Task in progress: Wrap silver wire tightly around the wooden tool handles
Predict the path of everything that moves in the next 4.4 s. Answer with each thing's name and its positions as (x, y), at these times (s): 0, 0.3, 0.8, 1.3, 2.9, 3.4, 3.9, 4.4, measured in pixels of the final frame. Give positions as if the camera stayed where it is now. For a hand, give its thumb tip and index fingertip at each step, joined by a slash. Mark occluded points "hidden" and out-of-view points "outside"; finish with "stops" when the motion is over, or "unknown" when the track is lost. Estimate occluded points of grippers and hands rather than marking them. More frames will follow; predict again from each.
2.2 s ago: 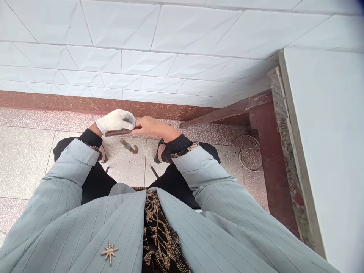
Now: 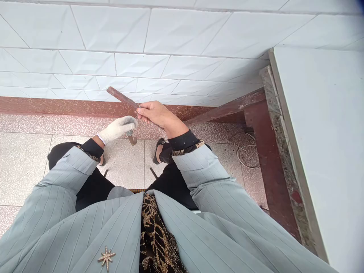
straight reddish-brown wooden handle: (136, 106) (145, 116) (139, 140) (136, 119) (137, 100) (141, 89) (155, 88) (142, 102)
curved brown wooden handle: (131, 134) (124, 135) (122, 132) (117, 138) (124, 135) (123, 119) (129, 121) (122, 122)
silver wire coil: (130, 132) (126, 133) (121, 134) (116, 134) (126, 135) (130, 118) (125, 119) (117, 118)
left hand: (137, 127)/(137, 127) (128, 126)/(128, 128) (126, 127)/(127, 129) (130, 124)/(131, 125) (124, 130)/(133, 121) (129, 120)/(127, 112) (123, 117)/(121, 112) (112, 109)/(109, 112)
right hand: (136, 110)/(139, 117) (142, 118)/(144, 118) (139, 142)/(141, 143) (138, 122)/(138, 124) (141, 110)/(131, 113) (144, 101)/(132, 104) (152, 86)/(144, 94) (144, 106)/(137, 111)

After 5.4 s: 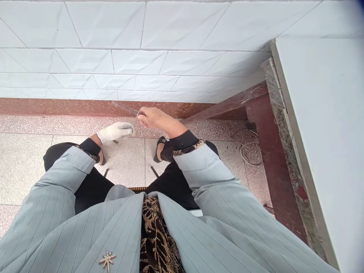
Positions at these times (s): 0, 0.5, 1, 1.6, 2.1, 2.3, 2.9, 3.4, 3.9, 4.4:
straight reddish-brown wooden handle: (138, 114) (135, 139) (142, 110) (132, 122) (130, 110) (129, 107) (180, 64) (183, 65) (126, 105) (140, 104)
curved brown wooden handle: (117, 140) (125, 151) (130, 139) (130, 139) (125, 124) (122, 115) (127, 129) (120, 122) (129, 136) (112, 145)
silver wire coil: (119, 137) (121, 149) (130, 137) (126, 136) (123, 117) (123, 118) (124, 122) (114, 115) (127, 136) hidden
left hand: (133, 133)/(133, 134) (133, 136)/(133, 136) (132, 133)/(133, 135) (131, 127)/(133, 127) (127, 123)/(120, 117) (125, 123)/(121, 118) (125, 111)/(128, 117) (112, 104)/(115, 111) (133, 123)/(133, 122) (132, 131)/(133, 134)
right hand: (139, 117)/(138, 120) (138, 140)/(140, 143) (140, 114)/(141, 113) (133, 127)/(136, 129) (132, 116)/(127, 115) (130, 113)/(126, 112) (179, 64)/(164, 75) (178, 71)/(163, 80) (128, 106)/(125, 115) (138, 108)/(142, 111)

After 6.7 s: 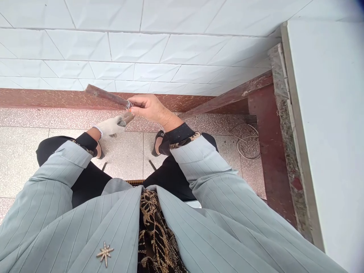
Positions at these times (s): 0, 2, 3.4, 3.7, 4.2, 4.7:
straight reddish-brown wooden handle: (126, 104) (156, 62) (138, 75) (144, 82) (134, 98) (141, 127)
silver wire coil: (122, 122) hidden (134, 86) (135, 107) (132, 110) (129, 118)
right hand: (128, 111)/(126, 112) (161, 74)/(145, 82) (132, 75)/(134, 89) (142, 88)/(142, 88) (138, 107)/(142, 112) (143, 128)/(144, 129)

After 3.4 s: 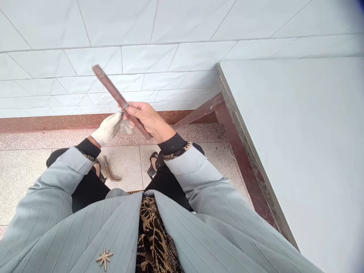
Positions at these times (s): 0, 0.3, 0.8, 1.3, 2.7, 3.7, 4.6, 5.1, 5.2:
straight reddish-brown wooden handle: (123, 105) (131, 106) (124, 119) (134, 141) (135, 106) (139, 127) (135, 110) (135, 145) (130, 138)
silver wire coil: (123, 110) (126, 125) (125, 127) (122, 134) (125, 133) (122, 130) (124, 135) (119, 128) (118, 126)
left hand: (122, 113)/(127, 121) (124, 127)/(127, 129) (124, 129)/(126, 132) (122, 135)/(122, 138) (125, 133)/(124, 136) (123, 131)/(122, 134) (125, 138)/(124, 140) (118, 129)/(119, 132) (118, 128)/(119, 130)
right hand: (119, 106)/(122, 113) (131, 110)/(131, 110) (127, 125)/(131, 128) (136, 142)/(137, 142) (134, 111)/(135, 114) (139, 129)/(140, 129) (136, 115)/(137, 116) (138, 148)/(141, 149) (133, 142)/(135, 144)

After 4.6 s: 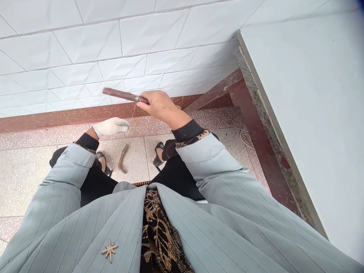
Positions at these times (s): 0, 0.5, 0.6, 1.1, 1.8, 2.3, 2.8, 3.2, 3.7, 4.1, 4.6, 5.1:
straight reddish-brown wooden handle: (137, 99) (139, 137) (134, 130) (146, 115) (150, 82) (145, 133) (142, 113) (146, 118) (141, 105) (145, 99) (144, 137) (136, 105)
silver wire coil: (127, 127) (121, 120) (120, 118) (127, 126) (129, 129) (125, 122) (126, 122) (132, 131) (132, 129) (134, 132) (125, 124) (130, 125)
left hand: (128, 130)/(127, 132) (120, 121)/(121, 124) (120, 120)/(121, 122) (130, 130)/(126, 133) (133, 130)/(130, 135) (127, 118)/(124, 126) (130, 115)/(126, 124) (138, 132)/(130, 137) (133, 125)/(132, 133) (137, 133)/(131, 136) (128, 123)/(124, 128) (135, 124)/(127, 130)
right hand: (138, 104)/(140, 105) (142, 140)/(146, 141) (137, 133)/(139, 136) (146, 118)/(147, 117) (150, 87)/(149, 94) (148, 134)/(149, 136) (142, 117)/(140, 119) (145, 121)/(146, 120) (139, 111)/(142, 114) (144, 103)/(147, 105) (148, 138)/(151, 140) (133, 111)/(139, 115)

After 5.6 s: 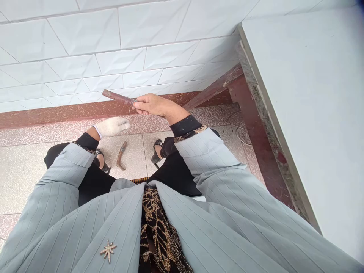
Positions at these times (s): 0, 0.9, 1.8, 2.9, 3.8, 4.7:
straight reddish-brown wooden handle: (133, 103) (143, 84) (143, 95) (146, 107) (143, 106) (136, 97)
right hand: (132, 106)/(135, 112) (139, 85)/(143, 95) (141, 100)/(144, 104) (142, 111)/(145, 110) (139, 112)/(141, 111) (135, 101)/(136, 104)

